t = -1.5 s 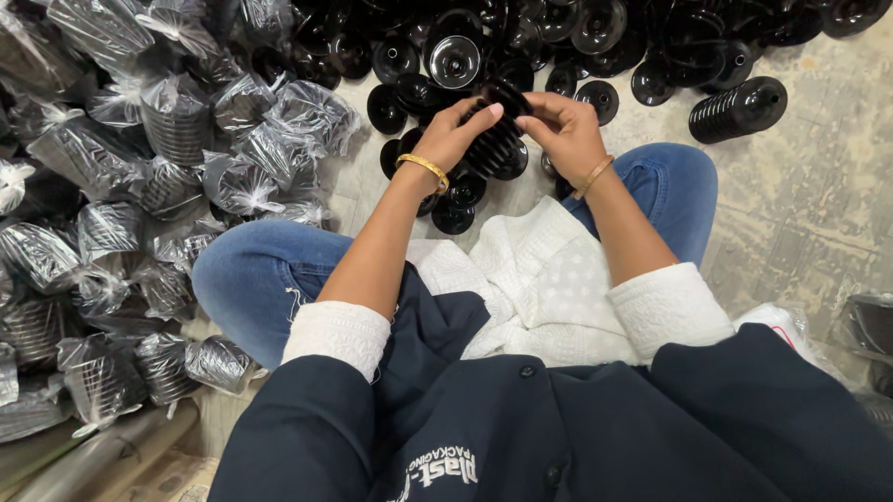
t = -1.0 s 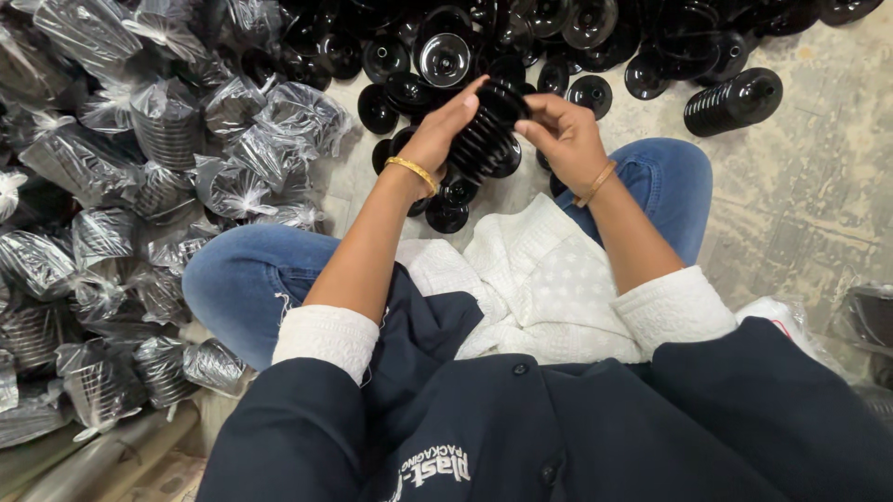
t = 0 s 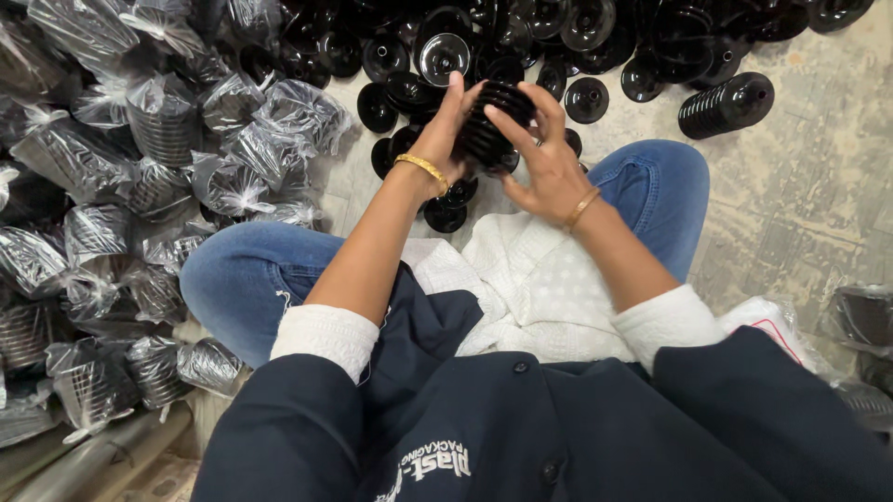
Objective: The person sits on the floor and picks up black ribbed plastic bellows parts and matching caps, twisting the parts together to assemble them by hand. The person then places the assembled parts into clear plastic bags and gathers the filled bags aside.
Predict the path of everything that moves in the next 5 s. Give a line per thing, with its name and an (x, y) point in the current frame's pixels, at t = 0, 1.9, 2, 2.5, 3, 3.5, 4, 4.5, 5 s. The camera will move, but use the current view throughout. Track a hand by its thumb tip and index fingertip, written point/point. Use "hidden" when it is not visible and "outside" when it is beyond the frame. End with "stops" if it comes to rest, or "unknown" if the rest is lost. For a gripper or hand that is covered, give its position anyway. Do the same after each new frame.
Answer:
stack of black plastic discs: (493, 125) (721, 138) stops
red and white packet of bags: (765, 328) (765, 328) (765, 328) (765, 328) (765, 328) (755, 381) (761, 319) (702, 282) (695, 279)
bagged stack of black discs: hidden hidden hidden hidden hidden (848, 403) (848, 403) (786, 366) (739, 319)
right hand: (506, 173)/(500, 106) (696, 173)/(755, 161) (681, 208)/(741, 181) (655, 231)/(711, 196) (651, 216)/(690, 192) (693, 279)/(736, 278) (683, 282)/(685, 270) (789, 328)/(883, 345) (721, 291)/(728, 292)

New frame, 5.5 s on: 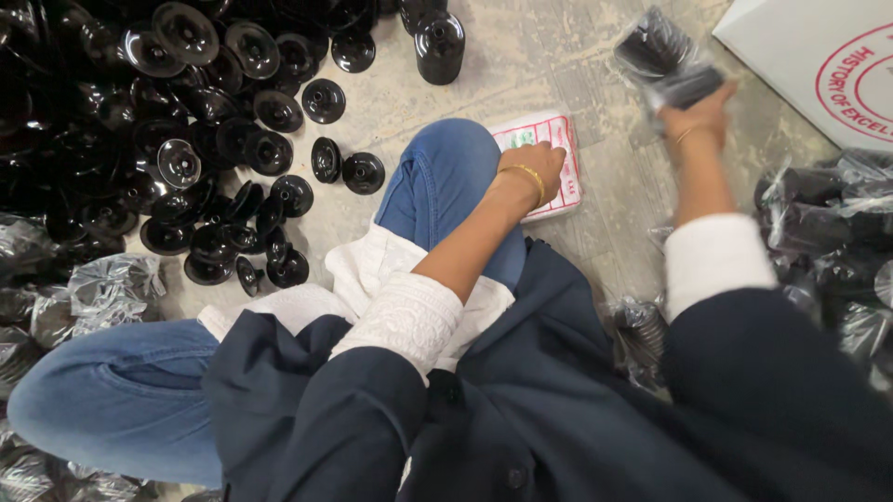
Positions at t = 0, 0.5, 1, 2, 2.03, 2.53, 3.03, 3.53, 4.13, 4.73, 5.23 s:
bagged stack of black discs: hidden hidden hidden (634, 253) (634, 253) (603, 189) hidden hidden hidden hidden hidden
bagged stack of black discs: hidden hidden hidden (690, 288) (690, 289) (674, 200) hidden hidden hidden hidden hidden
bagged stack of black discs: hidden hidden hidden hidden hidden hidden hidden (681, 193) (681, 193) (600, 155) (586, 154)
bagged stack of black discs: hidden hidden hidden hidden hidden hidden hidden hidden hidden (600, 241) (603, 211)
left hand: (553, 173)/(555, 162) (557, 168)/(555, 156) (560, 167)/(561, 154) (549, 165)/(554, 150) (548, 166)/(554, 152) (555, 148)/(582, 109) (550, 136)/(570, 101) (558, 150)/(568, 144) (568, 185)/(580, 164) (565, 284)/(589, 202) (584, 269)/(567, 189)
right hand: (648, 103)/(746, 57) outside (639, 240)/(711, 202) (620, 352)/(687, 294) (617, 350)/(682, 292) (588, 257)/(657, 196) unknown

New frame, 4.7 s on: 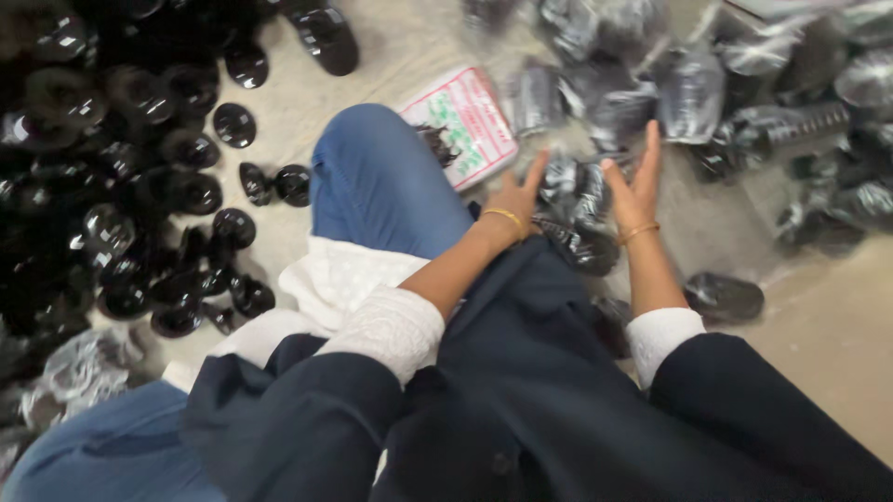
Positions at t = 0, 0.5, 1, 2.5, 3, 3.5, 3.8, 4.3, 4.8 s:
bagged stack of black discs: hidden hidden hidden outside outside outside (495, 7) hidden hidden
bagged stack of black discs: (562, 184) (558, 153) hidden hidden hidden hidden hidden hidden hidden
left hand: (540, 236)/(540, 148) (555, 216)/(517, 141) unknown
right hand: (604, 164)/(654, 123) (578, 215)/(620, 131) outside outside unknown

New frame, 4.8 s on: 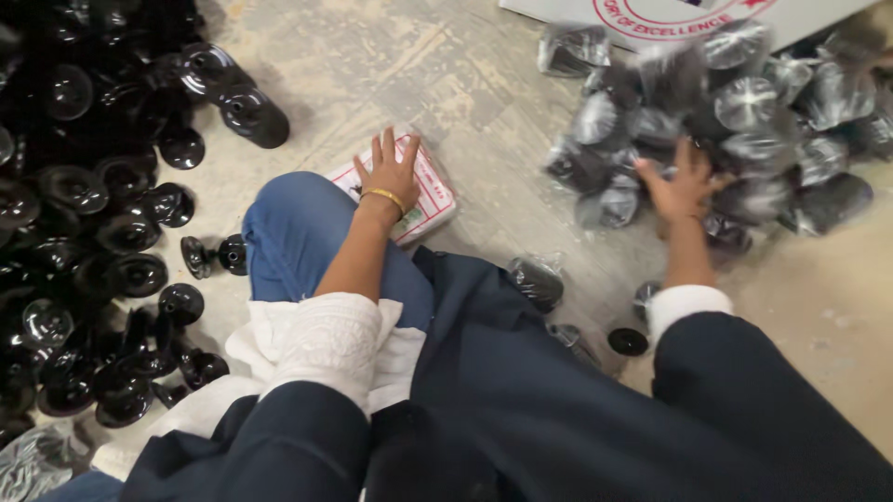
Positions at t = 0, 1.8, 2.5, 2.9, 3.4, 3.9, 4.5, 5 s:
bagged stack of black discs: hidden (524, 222) (539, 241) (512, 300) (460, 129) hidden hidden hidden
bagged stack of black discs: hidden (571, 138) (570, 191) (546, 279) (477, 101) hidden hidden hidden
left hand: (413, 185)/(414, 136) (510, 129)/(495, 79) (523, 238)/(517, 218) (517, 268)/(510, 259) (442, 75)/(446, 86) (435, 129)/(432, 101) (499, 240)/(501, 207) (485, 264)/(482, 239)

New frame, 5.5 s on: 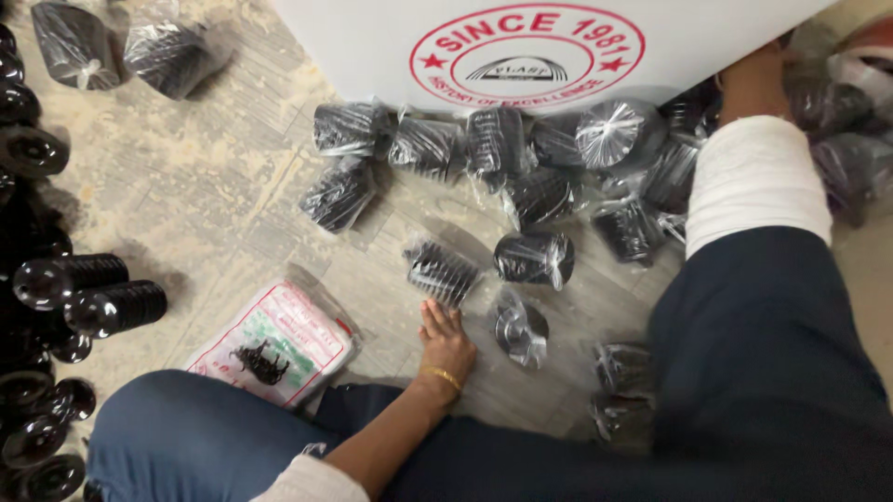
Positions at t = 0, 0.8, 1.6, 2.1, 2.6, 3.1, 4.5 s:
white cardboard box with red logo: (523, 56) (523, 56) hidden hidden (552, 64) (552, 64) hidden
bagged stack of black discs: (442, 271) (442, 271) (442, 271) (442, 271) (442, 271) (313, 237) hidden
left hand: (456, 338)/(451, 308) (424, 346)/(419, 341) unknown

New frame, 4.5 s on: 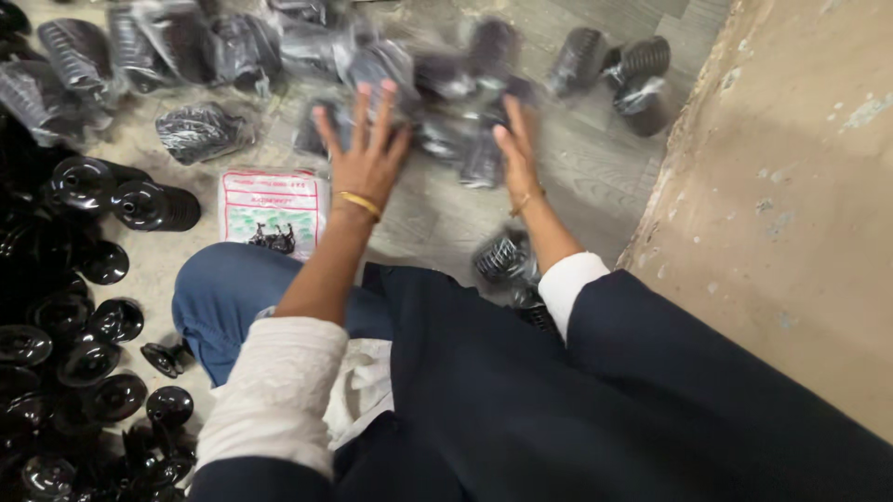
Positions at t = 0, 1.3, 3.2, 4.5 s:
left hand: (401, 156)/(409, 132) (517, 294)/(533, 277) (322, 146)/(344, 109) (332, 182)/(263, 143)
right hand: (498, 120)/(512, 92) (573, 204)/(581, 157) (414, 117)/(410, 61) (426, 126)/(414, 31)

